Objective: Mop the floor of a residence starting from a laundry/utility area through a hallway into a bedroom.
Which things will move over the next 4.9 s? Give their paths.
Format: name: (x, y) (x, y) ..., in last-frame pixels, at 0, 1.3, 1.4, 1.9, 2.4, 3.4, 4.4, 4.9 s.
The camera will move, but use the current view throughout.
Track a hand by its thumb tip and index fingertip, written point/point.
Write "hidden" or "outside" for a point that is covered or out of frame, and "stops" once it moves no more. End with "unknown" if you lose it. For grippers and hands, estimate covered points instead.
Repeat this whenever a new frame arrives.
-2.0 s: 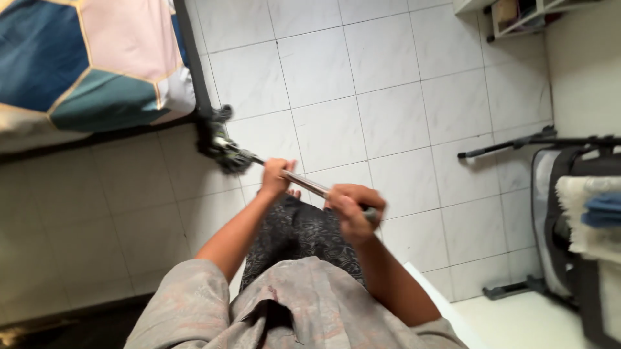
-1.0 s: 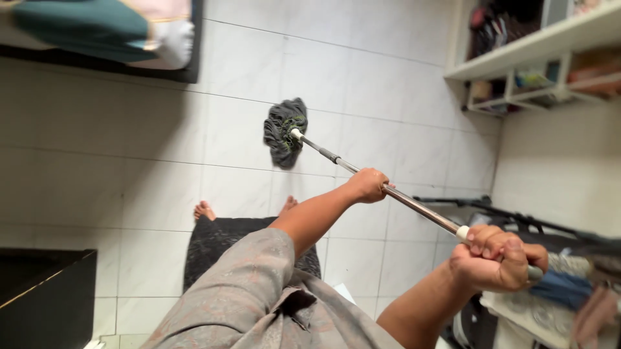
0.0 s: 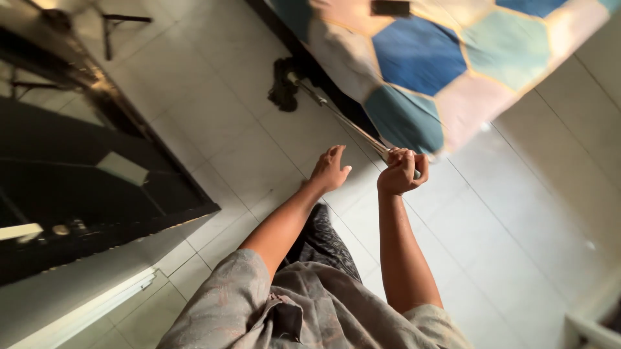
string mop with gray head and metal handle: (335, 112) outside outside outside (343, 108) outside outside (314, 120)
left hand: (348, 167)/(341, 144) outside outside (264, 39)/(261, 30) (357, 171)/(344, 168) (255, 8)/(240, 23) (228, 27)/(216, 25) (338, 182)/(323, 178)
right hand: (410, 151)/(409, 165) outside outside (241, 19)/(245, 29) (358, 158)/(352, 176) outside outside (323, 151)/(326, 163)

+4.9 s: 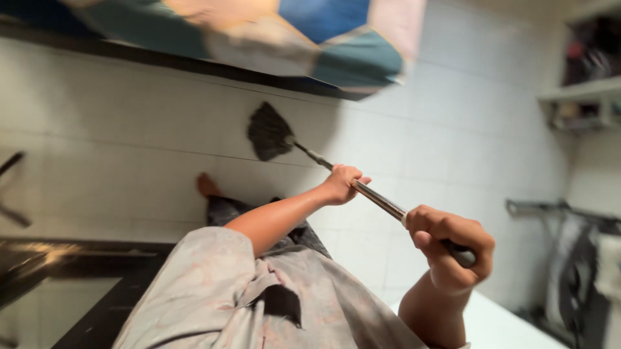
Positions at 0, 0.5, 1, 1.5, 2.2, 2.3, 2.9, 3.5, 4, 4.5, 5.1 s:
string mop with gray head and metal handle: (328, 166) (404, 176) (253, 161) outside outside (42, 190) (252, 194) (57, 168) (3, 162) (207, 188) (257, 195)
left hand: (367, 181)/(351, 186) (422, 193)/(412, 195) (301, 158)/(294, 159) (140, 193)/(128, 194) (162, 191)/(152, 192) (175, 180)/(152, 180) (321, 171)/(316, 176) (194, 210)/(176, 208) (166, 214)/(159, 217) (269, 178)/(245, 166) (300, 175)/(295, 171)
right hand: (429, 237)/(449, 252) (462, 227)/(475, 235) (360, 194)/(377, 196) (71, 160)/(89, 159) (102, 165)/(110, 170) (154, 169)/(157, 173) (374, 206)/(366, 185) (159, 146)/(149, 135) (119, 144)/(106, 136) (322, 180)/(305, 164) (373, 170)/(370, 166)

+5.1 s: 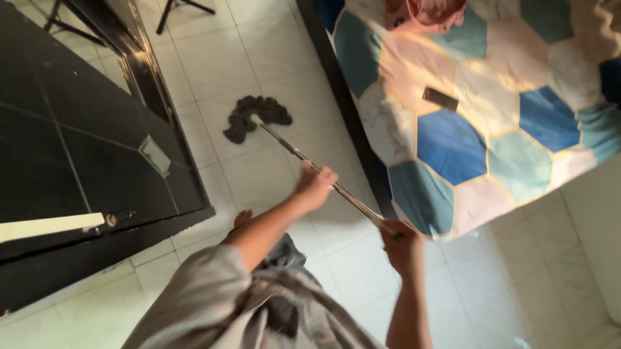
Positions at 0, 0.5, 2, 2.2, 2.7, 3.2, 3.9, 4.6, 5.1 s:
string mop with gray head and metal handle: (304, 159) (233, 91) (198, 165) (185, 121) (227, 203) (243, 298) (218, 116) (180, 328) (219, 292)
left hand: (332, 188)/(333, 182) (234, 225)/(228, 218) (186, 291)/(182, 284) (183, 289)/(178, 285) (204, 293)/(200, 285) (230, 321)/(227, 313) (182, 265)/(180, 260) (189, 346)/(190, 341) (198, 348)/(200, 340)
right hand: (383, 228)/(383, 225) (279, 144)/(279, 136) (255, 218)/(252, 200) (230, 175)/(230, 161) (293, 279)/(286, 258) outside (248, 169)/(248, 154) outside outside

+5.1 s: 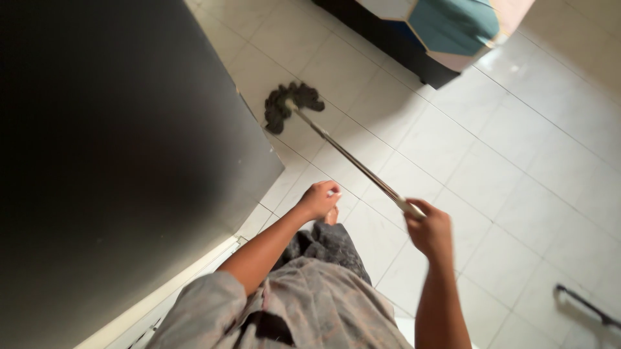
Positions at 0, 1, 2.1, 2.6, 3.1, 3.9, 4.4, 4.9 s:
string mop with gray head and metal handle: (332, 142) (315, 113) (336, 87) (342, 128) (316, 284) (377, 112) (363, 161) outside
left hand: (341, 197)/(338, 193) (306, 199)/(303, 196) (277, 216)/(280, 207) (304, 222)/(307, 215) outside (300, 220)/(300, 207) (304, 246)/(305, 234) outside
right hand: (407, 214)/(408, 201) (375, 191)/(375, 178) (350, 155)/(350, 141) (364, 213)/(362, 193) outside (375, 149)/(372, 154) (377, 221)/(375, 217) outside

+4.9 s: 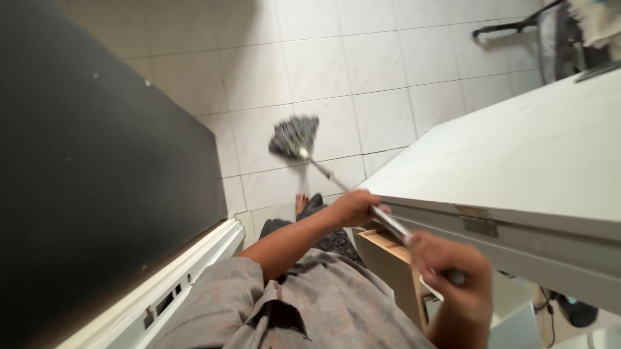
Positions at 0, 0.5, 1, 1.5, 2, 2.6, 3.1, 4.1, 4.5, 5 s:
string mop with gray head and metal handle: (337, 181) (332, 111) outside (335, 87) (381, 219) (405, 155) (373, 128) (364, 181) (426, 154) (396, 188)
left hand: (386, 214)/(373, 213) (360, 152)/(355, 135) (295, 153)/(284, 145) (338, 148)/(331, 125) (404, 270)/(385, 267) (422, 209)/(414, 210) (411, 148)/(401, 155) (404, 201)/(387, 210) (439, 181)/(425, 184) (423, 207)/(408, 213)
right hand: (416, 268)/(416, 265) (406, 169)/(410, 185) (333, 4)/(333, 20) (383, 116)/(376, 126) (422, 320)/(421, 336) (458, 242)/(455, 249) (440, 174)/(436, 183) (474, 239)/(465, 228) (438, 199)/(446, 210) (443, 257)/(451, 270)

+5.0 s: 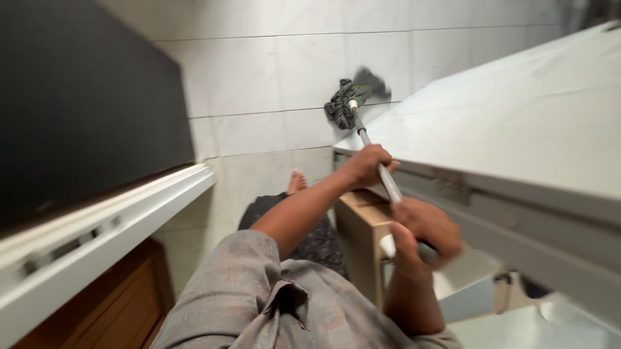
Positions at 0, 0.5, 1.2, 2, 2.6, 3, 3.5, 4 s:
string mop with gray head and metal handle: (365, 138) (214, 228) (336, 270) outside (110, 333) outside outside outside
left hand: (398, 165)/(381, 170) (273, 219)/(259, 228) (371, 268)/(355, 271) (275, 314)/(269, 319) (179, 284)/(172, 289) (304, 325)/(298, 329) (355, 348)/outside (296, 329)/(289, 337)
right hand: (398, 222)/(405, 239) outside outside outside outside outside outside outside

